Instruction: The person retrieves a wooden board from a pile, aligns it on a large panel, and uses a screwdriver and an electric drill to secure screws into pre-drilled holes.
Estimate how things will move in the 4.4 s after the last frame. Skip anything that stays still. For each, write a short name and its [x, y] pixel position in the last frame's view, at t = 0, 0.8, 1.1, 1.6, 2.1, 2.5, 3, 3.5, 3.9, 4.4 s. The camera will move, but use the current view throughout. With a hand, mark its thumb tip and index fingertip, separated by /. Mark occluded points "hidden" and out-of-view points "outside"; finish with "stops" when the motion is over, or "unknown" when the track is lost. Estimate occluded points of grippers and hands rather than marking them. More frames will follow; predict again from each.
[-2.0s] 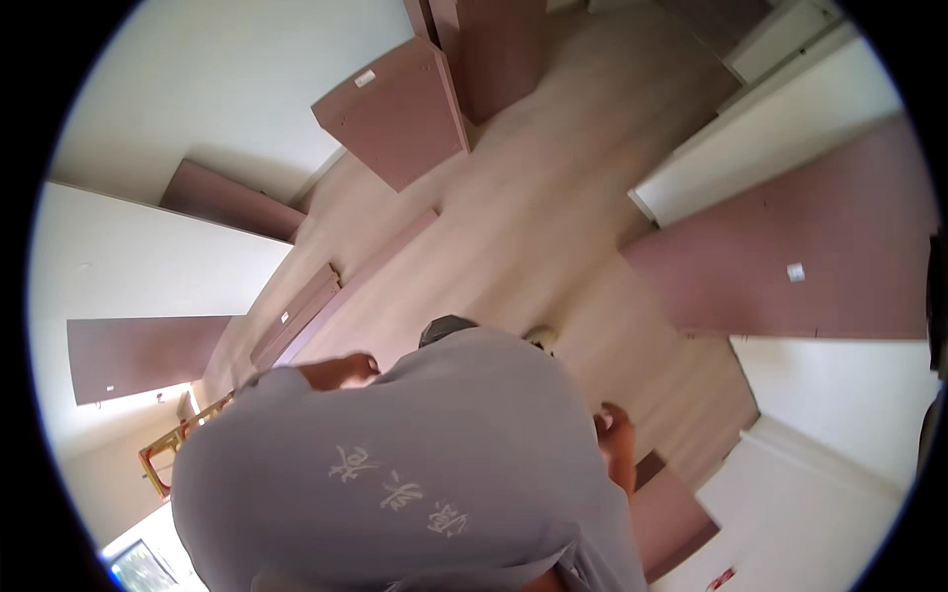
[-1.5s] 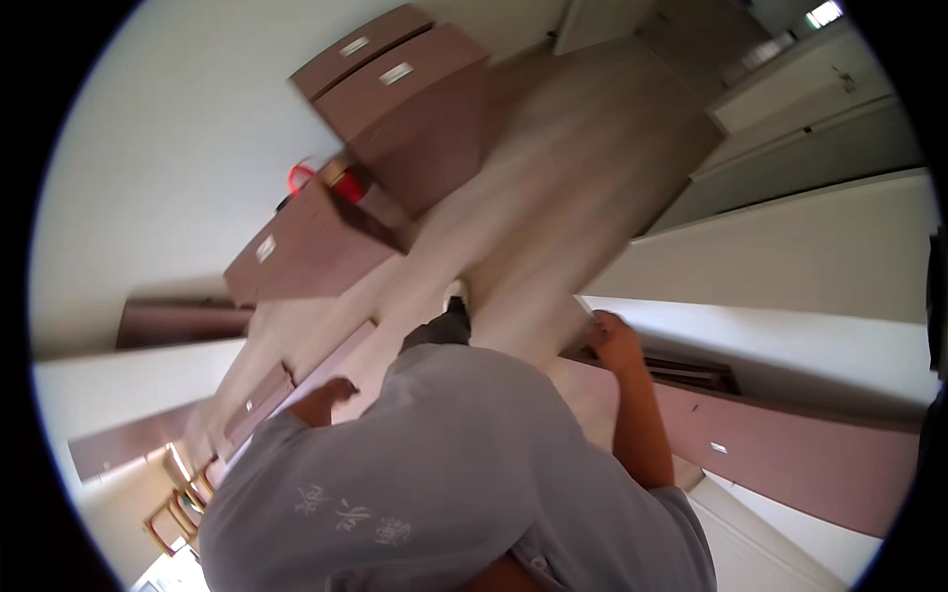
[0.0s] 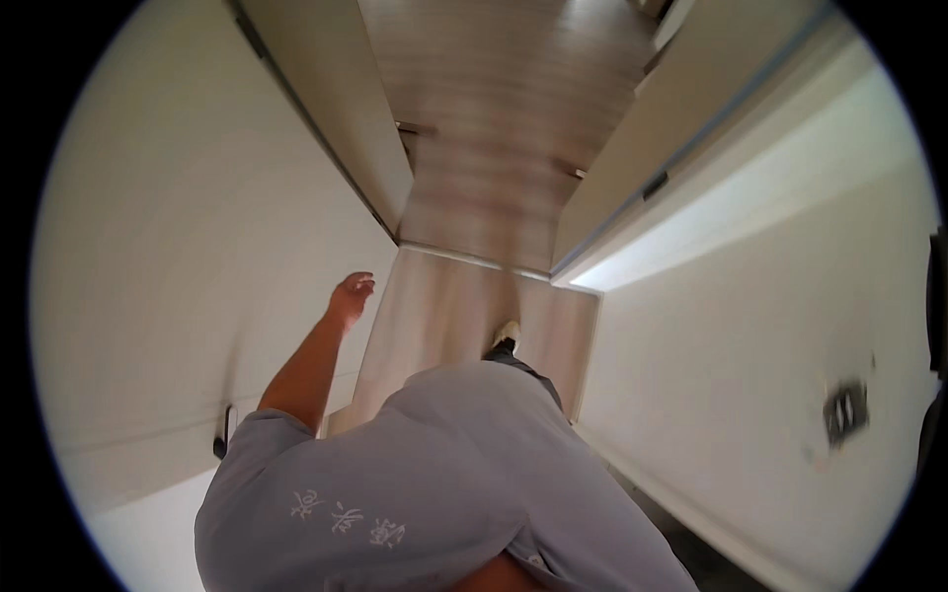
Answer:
left hand: [373, 285]/[374, 279] [417, 86]/[419, 89] [400, 71]/[399, 74] [390, 100]/[391, 105] [302, 22]/[300, 28] [318, 50]/[319, 55] [224, 55]/[224, 61] [222, 65]/[223, 70] [182, 105]/[184, 109] [146, 129]/[146, 134]
right hand: [572, 462]/[571, 460] [571, 197]/[569, 200] [556, 136]/[554, 140] [523, 8]/[522, 10] [430, 1]/[429, 4] outside [297, 4]/[298, 6] [243, 20]/[244, 20] [199, 47]/[199, 49] [189, 72]/[191, 73]

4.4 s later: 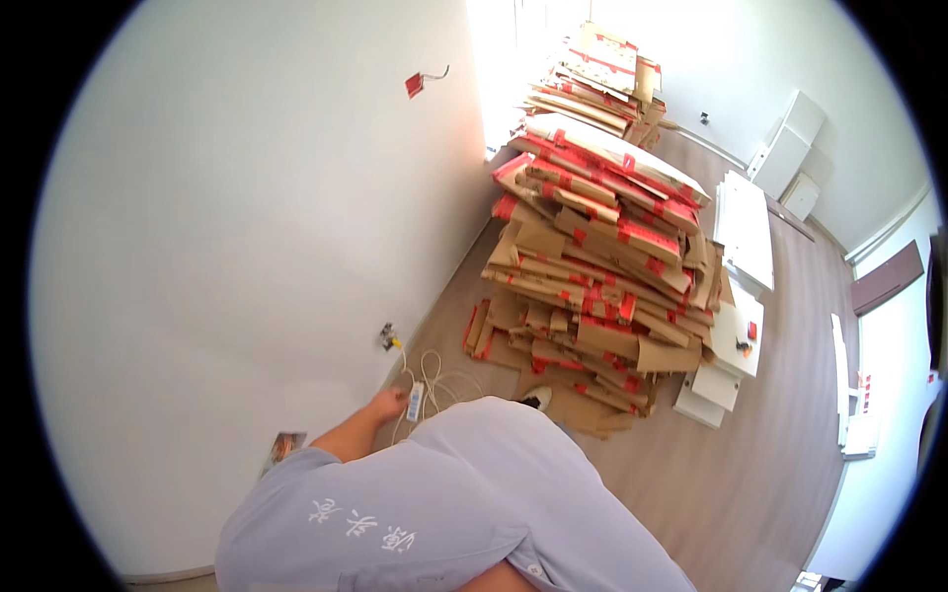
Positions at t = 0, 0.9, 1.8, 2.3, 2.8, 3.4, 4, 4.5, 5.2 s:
short narrow brown board: hidden [508, 157] [514, 122] [561, 151] [470, 377] outside hidden outside outside
left hand: [410, 402]/[407, 396] [503, 162]/[503, 168] [508, 116]/[509, 120] [472, 213]/[479, 212] [385, 462]/[378, 451] outside outside outside outside
right hand: [594, 504]/[592, 504] [586, 352]/[583, 357] [591, 368]/[589, 371] [641, 296]/[638, 294] [500, 345]/[483, 326] outside unknown

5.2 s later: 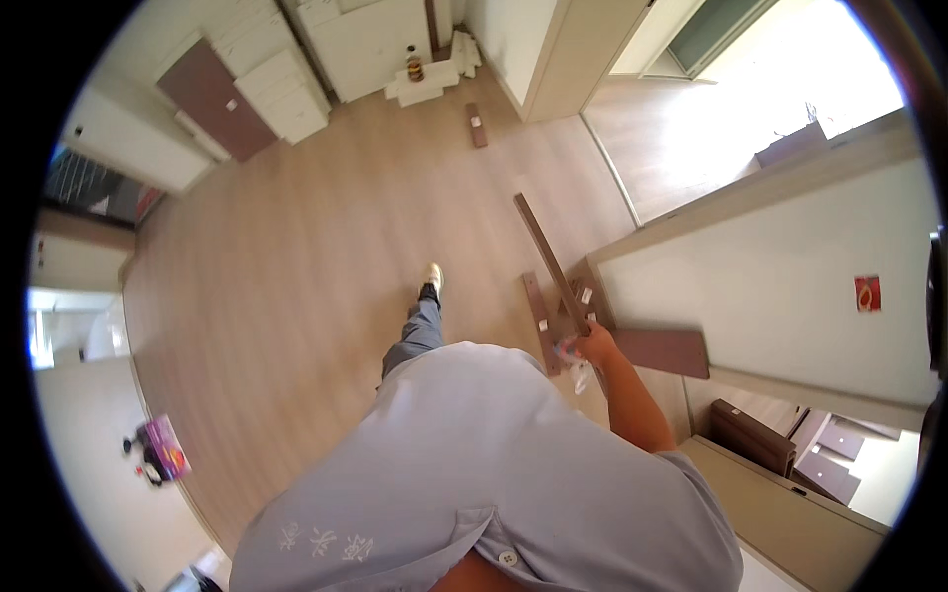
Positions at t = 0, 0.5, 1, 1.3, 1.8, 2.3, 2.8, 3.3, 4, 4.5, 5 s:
short narrow brown board: [554, 269] [614, 249] [705, 119] [737, 122] [780, 108] [794, 99] [800, 88] [797, 71] [793, 45] [779, 29] [772, 24]
left hand: [365, 442]/[363, 441] [445, 70]/[442, 67] [616, 70]/[610, 72] [695, 58]/[693, 58] [707, 64]/[703, 64] [737, 71]/[731, 71] [768, 67]/[765, 67] [752, 60]/[748, 60] [764, 33]/[761, 28] [764, 34]/[761, 32] [770, 37]/[769, 35]
right hand: [572, 340]/[575, 329] [598, 292]/[595, 298] [693, 136]/[691, 138] [729, 135]/[728, 138] [781, 123]/[778, 124] [796, 110]/[794, 111] [804, 101]/[802, 101] [803, 83]/[802, 85] [800, 58]/[798, 58] [788, 42]/[787, 42] [782, 37]/[781, 38]

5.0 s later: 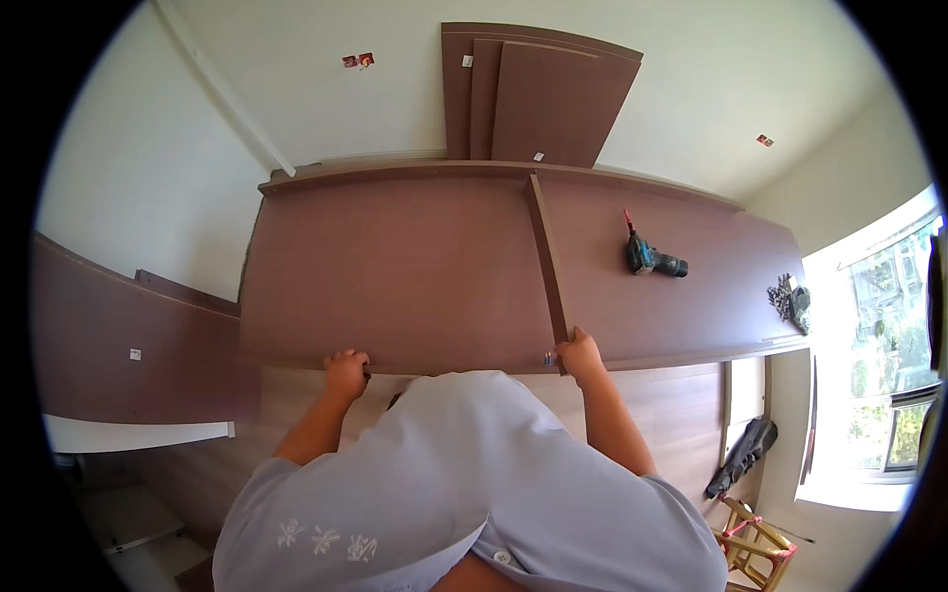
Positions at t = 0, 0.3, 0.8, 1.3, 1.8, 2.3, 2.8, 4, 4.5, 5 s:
short narrow brown board: [550, 266] [564, 263] [569, 266] [563, 269] [545, 264] stops
long brown side rail: [518, 367] [529, 369] [533, 371] [542, 386] [544, 403] [542, 392] [538, 381] [535, 370] [533, 371] [552, 379]
left hand: [366, 376]/[365, 366] [364, 377]/[363, 366] [364, 376]/[362, 365] [348, 401]/[349, 396] [359, 423]/[361, 421] [355, 409]/[357, 409] [358, 392]/[357, 389] [361, 376]/[364, 366] [410, 377]/[409, 366] [433, 378]/[427, 365]
right hand: [561, 349]/[564, 345] [583, 345]/[584, 337] [592, 343]/[599, 327] [574, 343]/[575, 332] [540, 343]/[558, 327] [542, 332]/[558, 324] [542, 330]/[555, 327] [596, 368]/[599, 347] [606, 370]/[605, 361] [599, 389]/[607, 368]

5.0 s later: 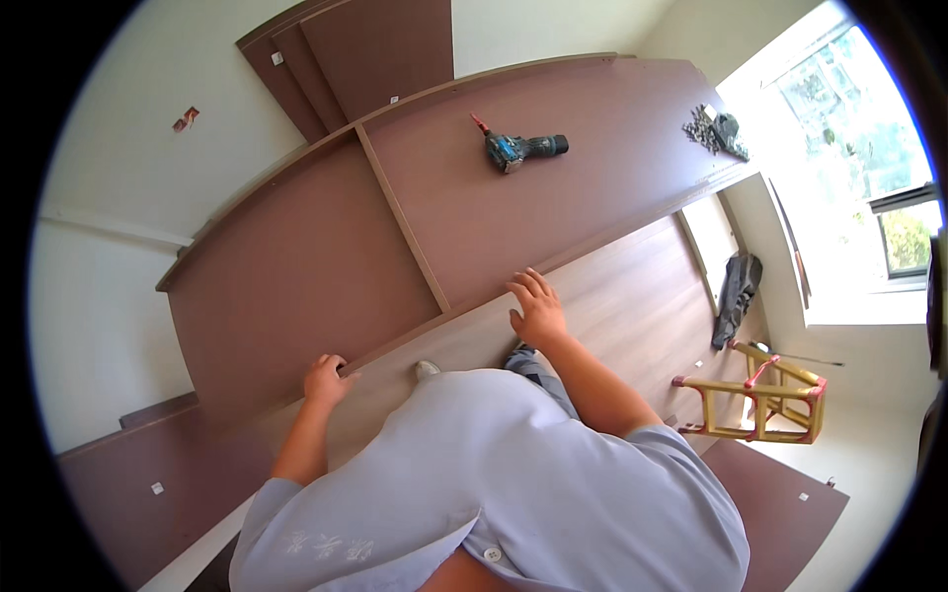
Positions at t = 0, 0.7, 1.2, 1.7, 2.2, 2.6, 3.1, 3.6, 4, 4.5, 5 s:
green-handled screwdriver: hidden [714, 133] [714, 133] [714, 133] [714, 133] [714, 133] [714, 133] [710, 126] [707, 127] [694, 144] [664, 135]
handful of black fasteners: hidden hidden hidden hidden hidden hidden [725, 137] [693, 179] [691, 185] [650, 153] [620, 127]
left hand: [354, 373]/[345, 363] [392, 298]/[372, 289] [422, 267]/[406, 277] [632, 223]/[613, 216] [672, 219]/[654, 213] [665, 222]/[648, 216] [696, 141]/[701, 151] [684, 164]/[687, 167] [684, 173]/[683, 173] [647, 141]/[645, 138] [629, 119]/[623, 119]
right hand: [514, 312]/[512, 286] [677, 381]/[676, 382] [709, 255]/[706, 254] [720, 119]/[714, 116] [717, 148]/[711, 134] [714, 137]/[709, 136] [727, 140]/[720, 136] [712, 143]/[712, 136] [711, 136]/[708, 136] [706, 153]/[694, 144] [676, 145]/[667, 138]

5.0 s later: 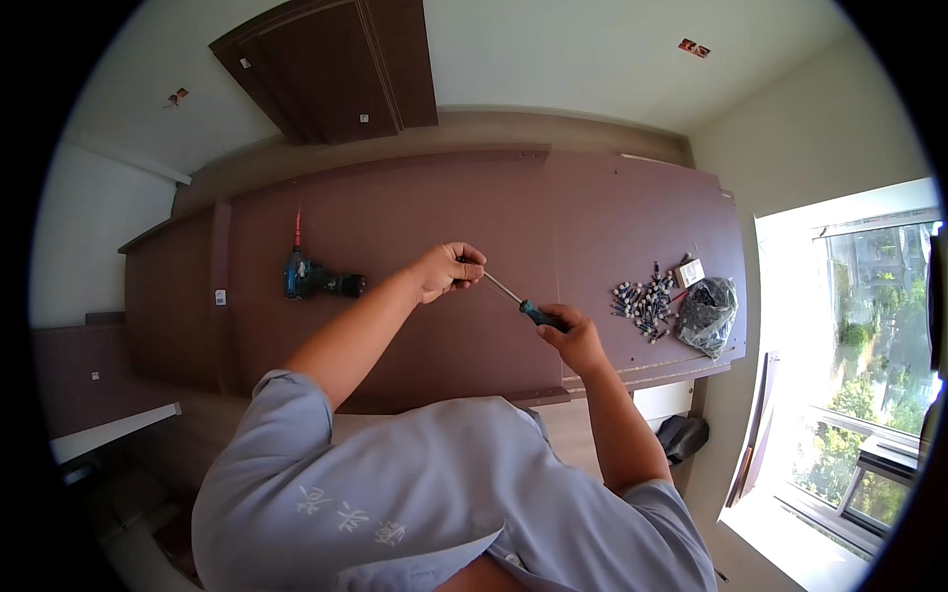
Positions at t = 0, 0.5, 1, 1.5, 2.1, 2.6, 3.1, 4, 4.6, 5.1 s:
green-handled screwdriver: [529, 308] [527, 217] [526, 206] [518, 205] [504, 340] [540, 335] [533, 335] [538, 341] [540, 326] [344, 414]
handful of black fasteners: [461, 277] [509, 184] [475, 240] [445, 310] [433, 331] hidden hidden hidden hidden [298, 435]
left hand: [482, 268]/[479, 263] [520, 161]/[522, 167] [477, 221]/[484, 228] [448, 288]/[454, 292] [447, 320]/[446, 315] [512, 381]/[504, 368] [487, 376]/[482, 375] [463, 380]/[458, 384] [417, 371]/[420, 362] [289, 417]/[299, 420]
right hand: [544, 327]/[543, 309] [521, 239]/[529, 229] [538, 224]/[524, 220] [506, 216]/[503, 211] [522, 364]/[520, 336] [554, 319]/[557, 302] [528, 314]/[513, 291] [529, 279]/[522, 292] [539, 274]/[538, 280] [365, 382]/[361, 384]

